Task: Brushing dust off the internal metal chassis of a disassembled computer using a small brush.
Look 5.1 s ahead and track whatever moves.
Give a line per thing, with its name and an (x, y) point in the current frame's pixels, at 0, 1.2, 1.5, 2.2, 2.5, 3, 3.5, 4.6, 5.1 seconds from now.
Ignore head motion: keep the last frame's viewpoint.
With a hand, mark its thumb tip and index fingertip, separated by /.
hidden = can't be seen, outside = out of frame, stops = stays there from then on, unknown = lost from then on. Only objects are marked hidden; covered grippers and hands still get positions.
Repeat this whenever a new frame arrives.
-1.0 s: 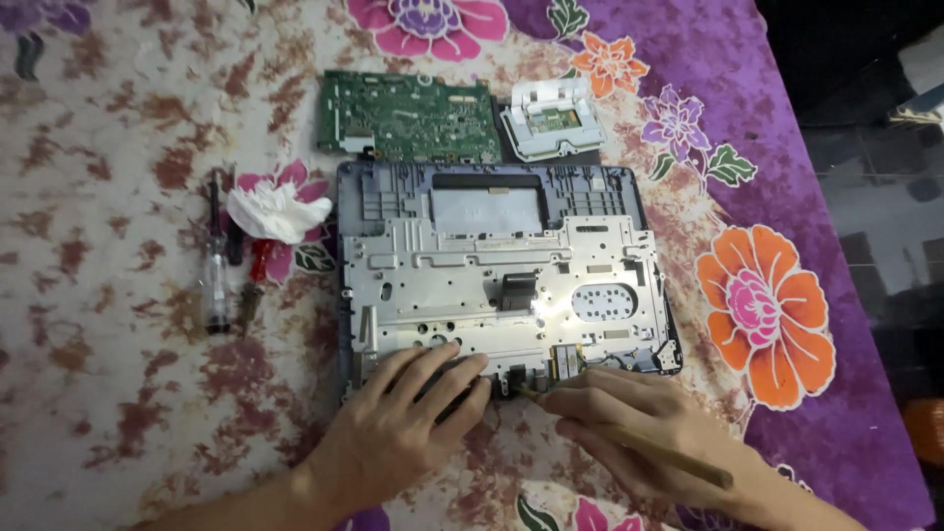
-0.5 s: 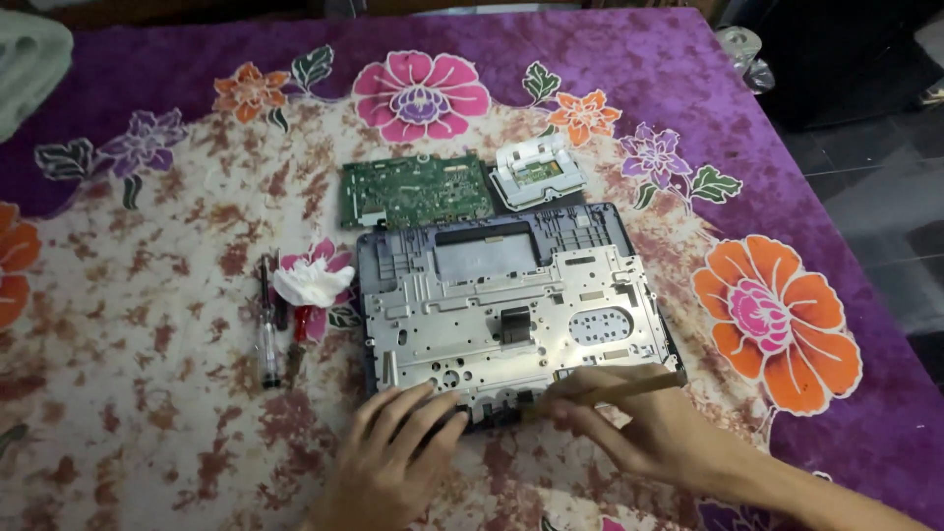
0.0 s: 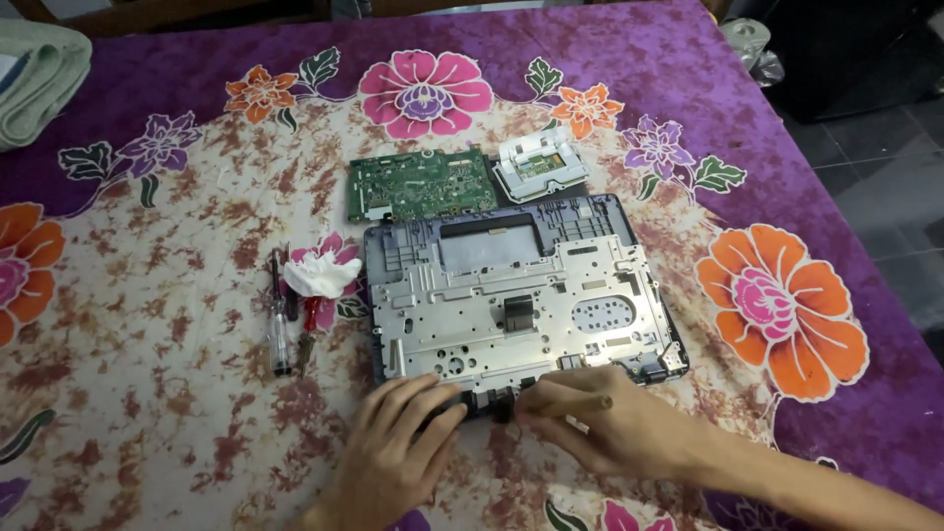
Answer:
small brush with wooden handle: (558, 407) (541, 391) (542, 394) (544, 369) (528, 348) (485, 330) (491, 375) (557, 363) (545, 374)
left hand: (459, 434)/(464, 407) (456, 430)/(461, 404) (456, 428)/(464, 397) (452, 439)/(481, 400) (458, 435)/(484, 401) (458, 431)/(483, 401) stops
right hand: (530, 414)/(524, 421) (513, 409)/(514, 412) (511, 408)/(511, 411) (513, 392)/(510, 402) (500, 374)/(505, 388) (471, 360)/(492, 380) (479, 394)/(501, 408) (516, 379)/(511, 390) (503, 392)/(501, 399)

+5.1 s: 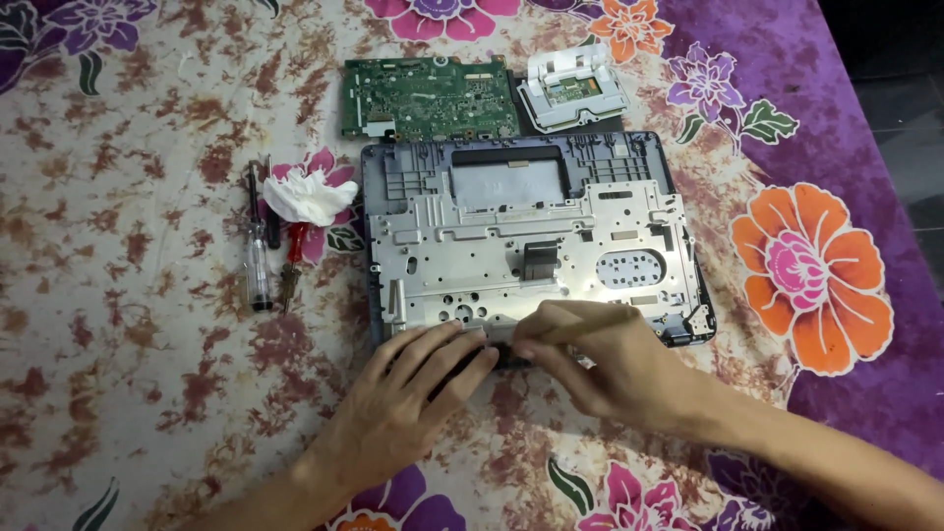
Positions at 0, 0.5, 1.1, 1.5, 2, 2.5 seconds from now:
small brush with wooden handle: (572, 330) (588, 326) (563, 397) (571, 438) (575, 420) (603, 403)
right hand: (524, 348)/(520, 355) (541, 334)/(536, 347) (517, 391)/(523, 395) (513, 423)/(514, 408) (530, 424)/(524, 406) (542, 396)/(535, 393)

